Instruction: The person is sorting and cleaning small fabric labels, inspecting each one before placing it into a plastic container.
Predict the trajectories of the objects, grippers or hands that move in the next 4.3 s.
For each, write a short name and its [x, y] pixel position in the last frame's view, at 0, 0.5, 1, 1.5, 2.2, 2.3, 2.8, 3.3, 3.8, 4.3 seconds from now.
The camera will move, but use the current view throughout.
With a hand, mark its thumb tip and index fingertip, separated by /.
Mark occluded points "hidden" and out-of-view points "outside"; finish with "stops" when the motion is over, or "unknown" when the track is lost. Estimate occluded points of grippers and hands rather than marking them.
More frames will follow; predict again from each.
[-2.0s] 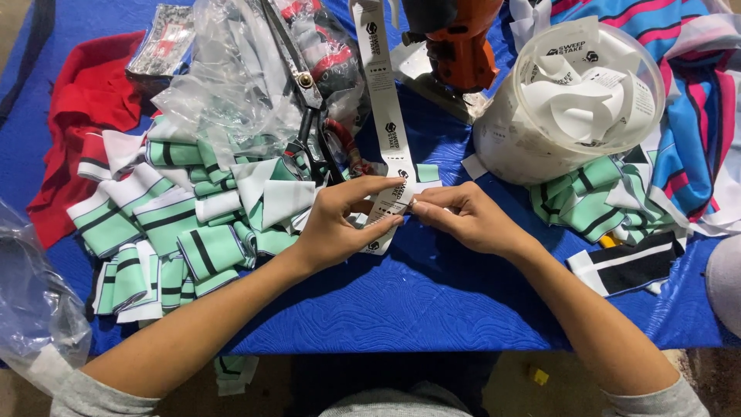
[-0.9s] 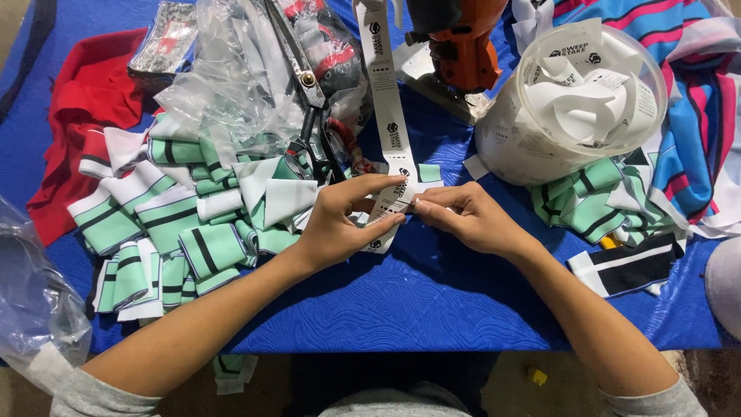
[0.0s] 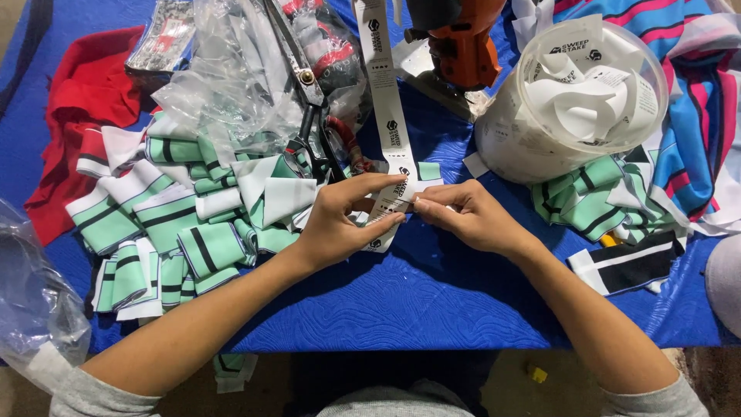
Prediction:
thread snips wrapped in white cloth: [412, 204] [412, 203] [412, 203] [411, 203] [410, 203] [410, 203] [410, 203] [409, 203] [440, 178] [447, 173]
left hand: [399, 215]/[406, 174] [402, 216]/[407, 175] [401, 219]/[407, 179] [401, 217]/[407, 176] [401, 219]/[407, 179] [402, 220]/[408, 180] [403, 220]/[409, 180] [404, 222]/[409, 180] [392, 201]/[379, 158] [398, 211]/[393, 180]
right hand: [418, 204]/[401, 201] [418, 204]/[401, 201] [416, 204]/[401, 210] [415, 203]/[403, 212] [411, 205]/[403, 221] [411, 205]/[404, 221] [406, 205]/[415, 230] [405, 201]/[416, 231] [423, 178]/[422, 154] [410, 212]/[408, 203]

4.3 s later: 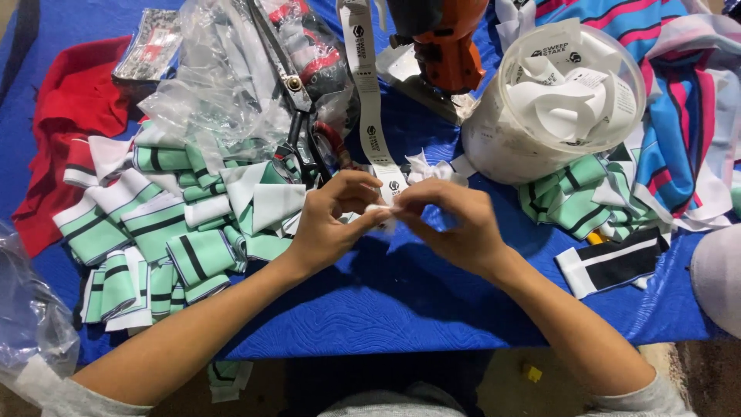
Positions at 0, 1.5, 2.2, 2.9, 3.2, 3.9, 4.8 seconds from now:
long white printed label strip: [370, 127] [377, 143] [373, 140] [377, 138] [374, 132] [371, 150] [376, 162]
cut white label piece: [382, 217] [561, 104] [550, 98] stops
left hand: [387, 214]/[380, 183] [388, 219]/[392, 211] [372, 190]/[374, 170] [368, 185]/[354, 148] [366, 183]/[346, 142] [377, 194]/[355, 144] [386, 211]/[387, 198]
right hand: [398, 214]/[395, 205] [533, 125]/[550, 100] [394, 216]/[387, 209] [392, 231]/[385, 177] [396, 224]/[406, 171] [385, 273]/[406, 232] [390, 230]/[400, 233]

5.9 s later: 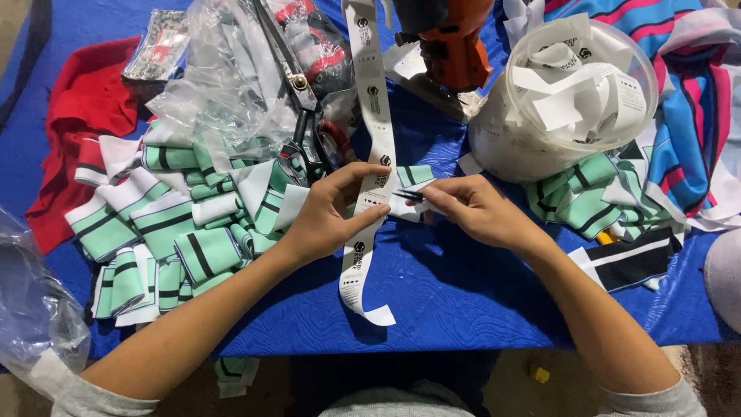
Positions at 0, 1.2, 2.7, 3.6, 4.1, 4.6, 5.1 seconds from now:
thread snips wrapped in white cloth: [419, 198] [406, 214] [406, 212] [405, 211] stops
left hand: [388, 210]/[390, 170] [394, 231]/[401, 184] [394, 231]/[401, 181] stops
right hand: [424, 186]/[415, 212] [404, 210]/[390, 226] [407, 210]/[389, 211] [405, 211]/[387, 215] [405, 211]/[390, 216] [403, 212]/[391, 222] [399, 211]/[400, 237]

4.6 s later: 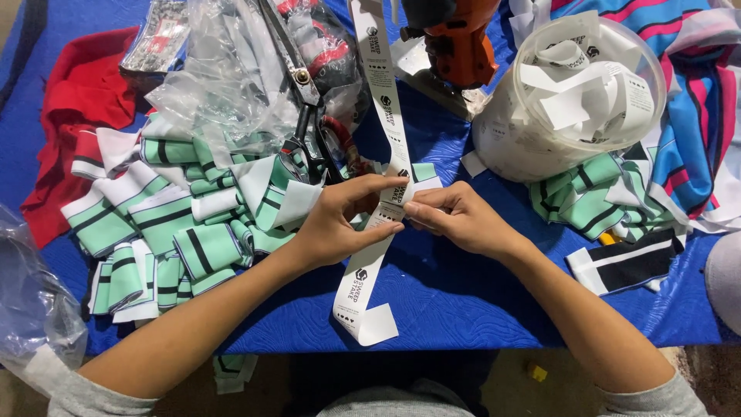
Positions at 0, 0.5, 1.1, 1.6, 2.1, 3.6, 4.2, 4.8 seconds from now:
long white printed label strip: [399, 163] [399, 163] [400, 162] [400, 162] [378, 103] [387, 94] stops
thread snips wrapped in white cloth: [405, 208] [405, 207] [402, 207] [402, 207] [442, 176] [476, 172] stops
cut white label piece: hidden hidden hidden hidden [356, 249] [409, 187] [400, 191] [597, 78]
left hand: [398, 229]/[405, 179] [399, 228]/[406, 174] [400, 232]/[406, 176] [400, 233]/[406, 176] [385, 197]/[371, 138] [397, 205]/[395, 171] [397, 206]/[403, 195] [394, 207]/[397, 202]
right hand: [406, 210]/[393, 220] [402, 209]/[402, 235] [403, 208]/[404, 235] [402, 209]/[400, 231] [425, 175]/[422, 151] [411, 200]/[417, 191] [410, 198]/[429, 159] [573, 110]/[565, 89]

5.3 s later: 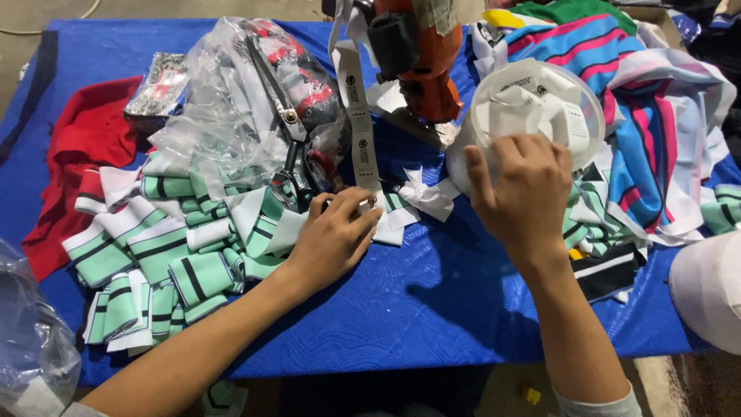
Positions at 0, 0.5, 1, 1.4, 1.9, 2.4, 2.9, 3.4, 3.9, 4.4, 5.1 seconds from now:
long white printed label strip: [360, 127] [359, 133] [341, 130] [355, 148] [359, 142] [366, 142] [364, 146] [353, 153] [357, 158] stops
thread snips wrapped in white cloth: [425, 195] [425, 195] [425, 195] [425, 195] [425, 195] [425, 195] [425, 195] [425, 195] [427, 188] [400, 207] [367, 218]
mint and white fabric piece: [394, 217] [387, 221] [350, 219] [386, 244] [366, 241] [383, 241] stops
left hand: [373, 229]/[379, 215] [372, 222]/[375, 217] [336, 210]/[337, 211] [381, 259]/[378, 260] [374, 243]/[386, 232] [370, 236]/[375, 212] [331, 188]/[344, 182] [357, 208]/[354, 191] [372, 230]/[367, 216] [366, 220]/[368, 193] [368, 224]/[372, 189]
right hand: [465, 150]/[491, 154] [465, 157]/[497, 130] [466, 161]/[490, 140] [473, 150]/[494, 138] [404, 239]/[407, 191] [398, 213]/[401, 208] [394, 234]/[393, 233] [381, 254]/[377, 235] [424, 195]/[427, 186] [405, 201]/[414, 226] [382, 217]/[369, 228]

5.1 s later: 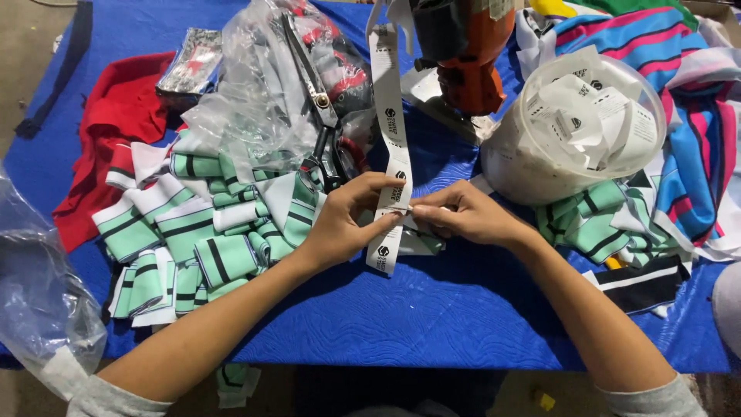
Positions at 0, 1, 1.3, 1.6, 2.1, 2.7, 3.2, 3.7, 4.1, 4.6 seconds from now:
right hand: [413, 209]/[399, 221] [413, 212]/[418, 236] [413, 211]/[421, 237] [413, 210]/[428, 239] [412, 211]/[417, 236] [416, 211]/[398, 216] [413, 213]/[396, 218] [412, 211]/[400, 225] [414, 209]/[405, 225] [415, 212]/[416, 234]

